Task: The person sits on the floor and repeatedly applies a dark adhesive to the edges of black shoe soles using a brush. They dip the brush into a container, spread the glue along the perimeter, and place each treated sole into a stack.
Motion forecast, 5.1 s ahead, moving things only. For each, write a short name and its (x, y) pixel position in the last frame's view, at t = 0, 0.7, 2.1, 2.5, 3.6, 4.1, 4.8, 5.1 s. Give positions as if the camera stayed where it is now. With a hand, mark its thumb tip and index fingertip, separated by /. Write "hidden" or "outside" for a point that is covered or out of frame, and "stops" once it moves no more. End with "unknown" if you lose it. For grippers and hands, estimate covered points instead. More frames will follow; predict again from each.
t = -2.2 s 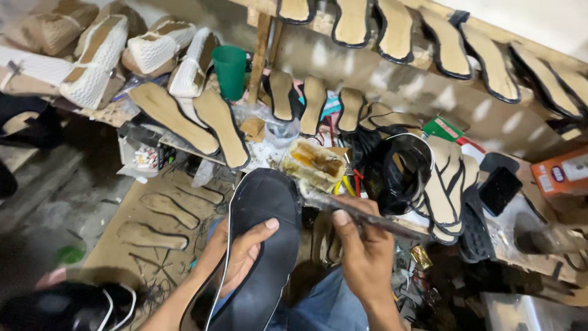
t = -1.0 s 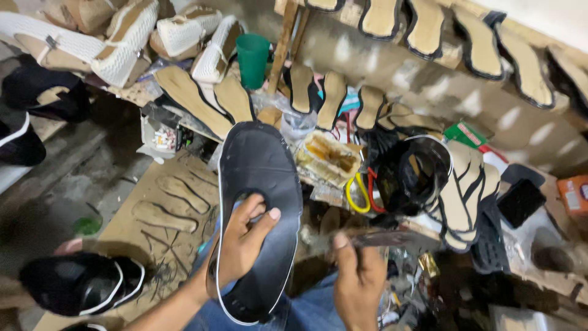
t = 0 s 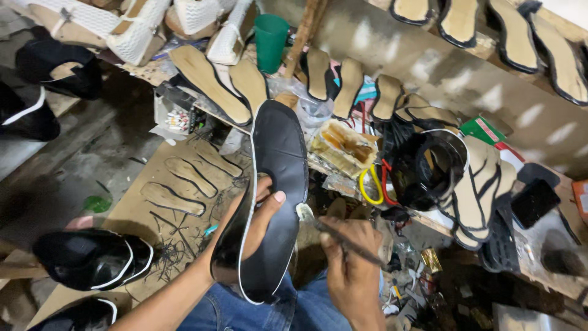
glue brush: (340, 237) (326, 249) (287, 197) (372, 211) (498, 296) (332, 236) (385, 123) (401, 145)
black shoe upper with white trim: (264, 204) (249, 199) (35, 251) (57, 253) stops
black shoe upper with white trim: (432, 169) (432, 169) (432, 169) (432, 169) (445, 183) (282, 287) (132, 225) (198, 242)
left hand: (280, 194)/(273, 185) (259, 191)/(254, 175) (48, 275)/(61, 256) (101, 264)/(110, 252) (407, 212)/(413, 200) (257, 278)/(264, 263) (196, 244)/(186, 233) (212, 230)/(207, 212)
right hand: (326, 239)/(327, 229) (313, 261)/(309, 256) (270, 219)/(293, 182) (349, 217)/(390, 196) (446, 273)/(520, 280) (308, 259)/(342, 211) (368, 136)/(375, 138) (382, 154)/(387, 162)

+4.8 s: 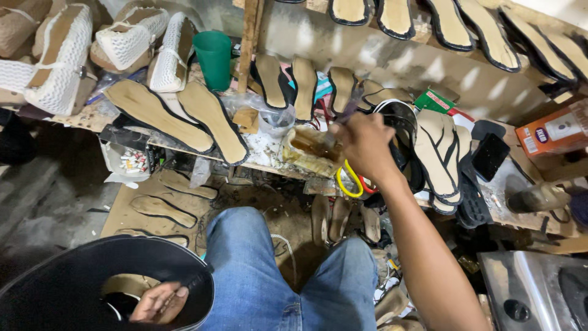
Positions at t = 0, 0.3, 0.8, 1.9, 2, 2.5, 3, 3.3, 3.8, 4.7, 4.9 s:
glue brush: (344, 118) (364, 137) (378, 166) (361, 224) (370, 229) (360, 223) (357, 219) (364, 218) (345, 229) (333, 214) (340, 213)
black shoe upper with white trim: (110, 285) (190, 282) (261, 201) (290, 267) (297, 264) (280, 263) (267, 268) (267, 272) (269, 279) (281, 271) (263, 276)
left hand: (186, 283)/(172, 275) (199, 265)/(189, 248) (289, 232)/(284, 197) (284, 220)/(278, 189) (282, 219)/(280, 188) (277, 210)/(277, 187) (272, 210)/(269, 189) (274, 212)/(270, 184) (276, 214)/(267, 180) (265, 228)/(267, 197) (262, 215)/(256, 192)
right hand: (332, 134)/(338, 134) (349, 150)/(355, 155) (363, 172)/(358, 174) (347, 227)/(349, 216) (350, 225)/(354, 211) (339, 236)/(338, 229) (341, 228)/(344, 212) (349, 225)/(350, 213) (331, 230)/(331, 216) (319, 220)/(314, 206) (326, 223)/(322, 223)

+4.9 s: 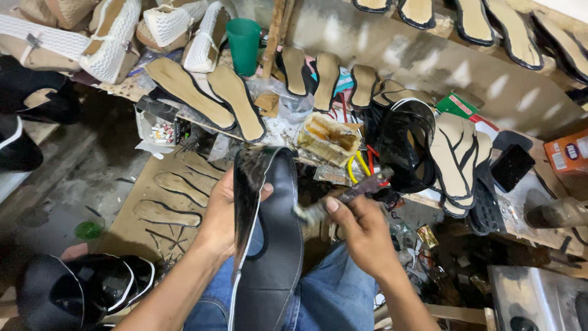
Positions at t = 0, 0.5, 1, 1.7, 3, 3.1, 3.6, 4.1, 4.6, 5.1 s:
glue brush: (347, 196) (339, 120) (375, 139) (374, 187) (356, 189) (358, 179) (348, 115) (373, 169) (367, 189) (358, 137)
black shoe upper with white trim: (266, 237) (244, 245) (266, 234) (292, 236) (270, 197) (267, 203) (252, 203) (272, 192) (236, 179) (232, 195)
left hand: (273, 187)/(269, 165) (252, 221)/(241, 191) (264, 212)/(250, 199) (296, 191)/(286, 199) (287, 179)/(283, 180) (292, 187)/(283, 197) (274, 194)/(269, 205) (303, 184)/(305, 196) (268, 164)/(273, 176) (273, 190)/(277, 194)
right hand: (332, 203)/(328, 204) (331, 131)/(338, 132) (361, 145)/(366, 143) (359, 190)/(357, 181) (323, 207)/(347, 168) (343, 185)/(357, 161) (336, 126)/(347, 134) (360, 175)/(353, 173) (350, 195)/(343, 192) (347, 146)/(352, 144)

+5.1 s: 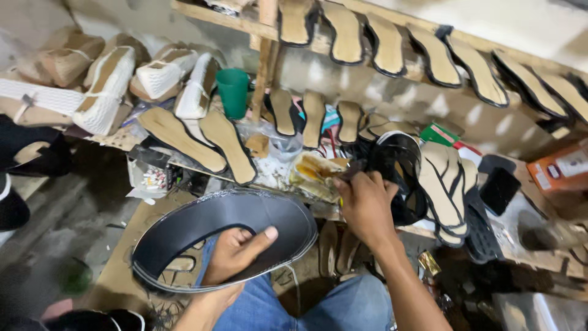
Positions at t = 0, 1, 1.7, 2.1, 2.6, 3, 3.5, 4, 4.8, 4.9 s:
glue brush: (346, 175) (341, 223) (361, 173) (362, 214) (345, 252) (328, 235) (347, 210) (332, 252) (325, 263) (319, 276)
black shoe upper with white trim: (225, 241) (222, 256) (210, 261) (245, 261) (246, 250) (276, 242) (259, 237) (259, 226) (263, 234) (259, 233)
left hand: (267, 233)/(270, 237) (254, 215)/(261, 240) (248, 232)/(241, 248) (273, 235)/(269, 248) (246, 219)/(253, 211) (276, 229)/(272, 233) (266, 233)/(257, 221) (264, 219)/(257, 220) (263, 228)/(266, 201) (264, 227)/(272, 206)
right hand: (337, 183)/(341, 181) (337, 229)/(336, 225) (344, 188)/(348, 194) (347, 220)/(345, 206) (335, 257)/(327, 242) (309, 249)/(327, 211) (329, 216)/(319, 212) (318, 261)/(316, 257) (311, 283)/(312, 271) (309, 287)/(308, 274)

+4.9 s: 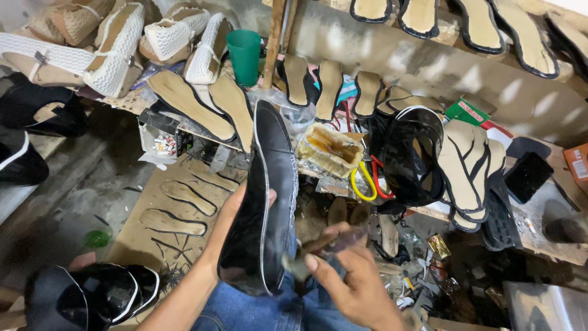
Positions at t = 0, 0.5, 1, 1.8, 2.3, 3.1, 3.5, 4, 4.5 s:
glue brush: (323, 249) (323, 245) (292, 209) (245, 207) (240, 222) (457, 181) (448, 203) (429, 194) (456, 254)
black shoe upper with white trim: (261, 200) (241, 204) (208, 178) (66, 330) (44, 310) (57, 291) stops
black shoe upper with white trim: (414, 155) (414, 155) (414, 155) hidden hidden (448, 136) (434, 140) (438, 128) (341, 139)
left hand: (271, 196)/(281, 176) (253, 200)/(255, 188) (215, 212)/(212, 197) (84, 297)/(75, 299) (58, 299)/(36, 316) (252, 220)/(255, 207) (366, 241)/(373, 220) (360, 240)/(368, 219) (338, 196)/(339, 173)
right hand: (313, 259)/(313, 247) (314, 248)/(306, 239) (245, 240)/(300, 184) (232, 226)/(249, 186) (227, 241)/(238, 198) (426, 187)/(486, 167) (415, 203)/(478, 187) (411, 195)/(459, 179) (415, 240)/(466, 229)

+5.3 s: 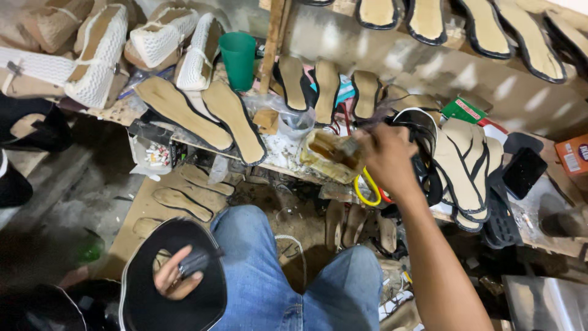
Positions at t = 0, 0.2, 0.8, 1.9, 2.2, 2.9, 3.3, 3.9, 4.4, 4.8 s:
glue brush: (367, 127) (391, 139) (364, 239) (362, 220) (361, 145) (372, 194) (366, 220) (342, 224) (343, 164) (362, 123)
black shoe upper with white trim: (175, 276) (194, 251) (301, 251) (266, 260) (261, 261) (286, 256) (281, 260) (265, 235) (228, 224) (216, 231)
left hand: (209, 276)/(195, 252) (235, 261)/(224, 226) (297, 226)/(298, 192) (275, 206)/(262, 178) (273, 218)/(257, 186) (294, 222)/(283, 208) (291, 220)/(280, 207) (265, 189)/(244, 185) (252, 223)/(252, 219) (239, 232)/(241, 217)
right hand: (354, 138)/(367, 143) (378, 144)/(385, 154) (358, 239)/(355, 217) (345, 225)/(342, 226) (350, 155)/(359, 155) (358, 200)/(353, 197) (350, 225)/(348, 213) (321, 243)/(335, 206) (340, 171)/(340, 154) (348, 143)/(358, 146)

